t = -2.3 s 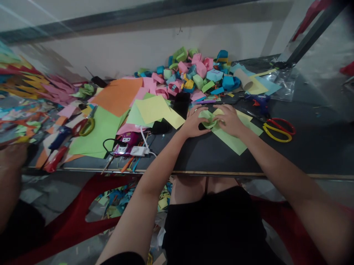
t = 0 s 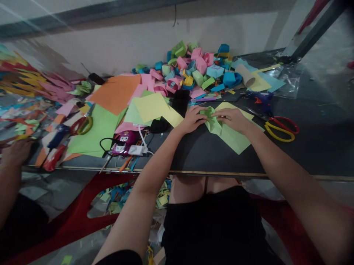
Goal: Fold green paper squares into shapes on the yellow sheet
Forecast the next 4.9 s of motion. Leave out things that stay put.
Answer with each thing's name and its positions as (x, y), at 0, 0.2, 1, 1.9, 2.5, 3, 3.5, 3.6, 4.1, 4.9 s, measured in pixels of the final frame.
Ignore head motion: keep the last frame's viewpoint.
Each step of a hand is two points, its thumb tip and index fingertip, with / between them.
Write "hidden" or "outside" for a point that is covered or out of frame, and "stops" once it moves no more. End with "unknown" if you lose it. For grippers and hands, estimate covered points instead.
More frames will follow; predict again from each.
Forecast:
folded green paper shape: (212, 121) (211, 121) (211, 121) (211, 119) (215, 120) (214, 124) (214, 125) (214, 124) (216, 128) (216, 128)
left hand: (205, 120)/(208, 121) (209, 125)/(208, 123) (204, 119)/(205, 115) (208, 120)/(206, 118) (208, 122)/(211, 122) (206, 133)/(207, 132) (207, 133)/(207, 130) (207, 133)/(207, 131) (208, 134)/(211, 129) (215, 135)/(208, 130)
right hand: (217, 117)/(209, 117) (214, 124)/(207, 123) (217, 119)/(213, 117) (213, 120)/(209, 121) (218, 122)/(215, 124) (222, 128)/(218, 128) (221, 130)/(216, 128) (221, 130)/(216, 128) (222, 135)/(217, 131) (220, 139)/(215, 128)

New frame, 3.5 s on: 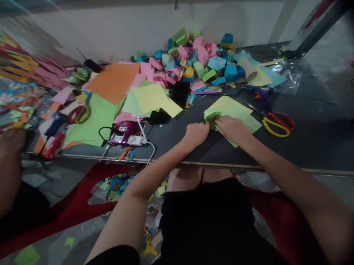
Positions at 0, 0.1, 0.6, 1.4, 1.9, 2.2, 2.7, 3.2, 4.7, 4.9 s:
folded green paper shape: (212, 119) (212, 118) (214, 122) (214, 122) (213, 120) (213, 117) (212, 112) (211, 112) (215, 110) (216, 109)
left hand: (205, 126)/(206, 124) (205, 127)/(206, 125) (206, 127)/(209, 123) (213, 128)/(207, 124) (209, 131)/(205, 122) (209, 129)/(205, 121) (209, 113)/(205, 122) (207, 112)/(204, 120) (212, 115)/(208, 116) (215, 114)/(210, 116)
right hand: (220, 124)/(215, 122) (220, 124)/(215, 122) (220, 129)/(215, 125) (218, 133)/(213, 122) (213, 128)/(219, 127) (213, 122)/(216, 123) (215, 119)/(213, 107) (214, 117)/(212, 115) (214, 113)/(214, 117) (215, 113)/(215, 116)

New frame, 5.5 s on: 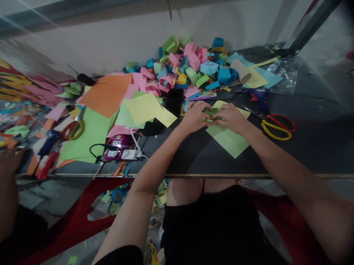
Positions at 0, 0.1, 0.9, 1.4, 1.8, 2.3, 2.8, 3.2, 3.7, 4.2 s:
folded green paper shape: (211, 114) (214, 116) (213, 118) (214, 116) (211, 111) (213, 107) (213, 106) (214, 106) (213, 105) (212, 104)
left hand: (211, 123)/(205, 123) (210, 124)/(205, 122) (210, 116)/(208, 118) (210, 109)/(206, 116) (200, 99)/(208, 105) (205, 105)/(204, 100) (205, 105)/(205, 101) (208, 107)/(206, 100) (207, 107)/(208, 102) (199, 102)/(201, 99)
right hand: (212, 120)/(212, 120) (212, 123)/(210, 114) (214, 117)/(212, 115) (216, 115)/(210, 107) (213, 116)/(211, 105) (217, 110)/(214, 103) (220, 106)/(217, 102) (218, 106)/(216, 101) (218, 106)/(216, 103) (220, 103)/(219, 105)

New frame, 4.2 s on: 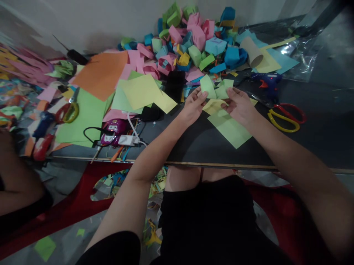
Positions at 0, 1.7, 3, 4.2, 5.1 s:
green paper square: (233, 128) (233, 128) (235, 116) (228, 106) (212, 89)
yellow paper sheet: (221, 107) (221, 107) (229, 94) (233, 118) (222, 121)
left hand: (202, 87)/(204, 84) (126, 69)/(112, 60) (224, 109)/(220, 87) (215, 109)/(214, 98) (198, 95)/(194, 100)
right hand: (225, 88)/(223, 91) (215, 105)/(212, 102) (243, 89)/(239, 84) (233, 98)/(229, 89) (229, 102)/(227, 91)

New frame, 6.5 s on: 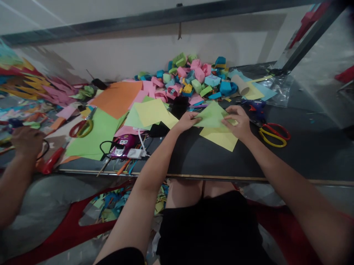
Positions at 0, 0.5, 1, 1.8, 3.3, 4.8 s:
green paper square: (213, 117) (222, 112) (213, 111) (213, 113) (214, 116) (211, 115)
left hand: (205, 119)/(204, 121) (200, 104)/(203, 105) (211, 113)/(209, 111) (210, 114)/(209, 112) (211, 116)/(209, 114) (206, 115)/(202, 112)
right hand: (220, 119)/(222, 121) (230, 109)/(234, 102) (221, 110)/(221, 110) (222, 111)/(220, 110) (226, 107)/(224, 109) (228, 113)/(225, 114)

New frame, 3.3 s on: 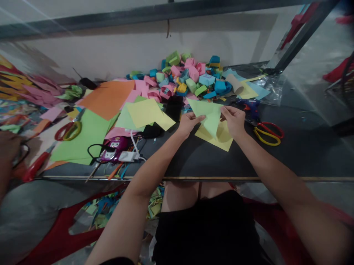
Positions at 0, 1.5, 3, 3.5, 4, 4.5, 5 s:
green paper square: (209, 116) (205, 115) (208, 114) (206, 116) (204, 118) (202, 123) (201, 124)
left hand: (206, 116)/(204, 114) (200, 115)/(197, 112) (201, 109)/(199, 117) (202, 110)/(198, 119) (198, 108)/(195, 112) (191, 106)/(190, 107) (187, 101)/(186, 105)
right hand: (220, 106)/(218, 108) (223, 113)/(220, 113) (220, 108)/(220, 111) (205, 120)/(211, 123) (204, 124)/(209, 127) (203, 128)/(210, 130) (202, 129)/(210, 131)

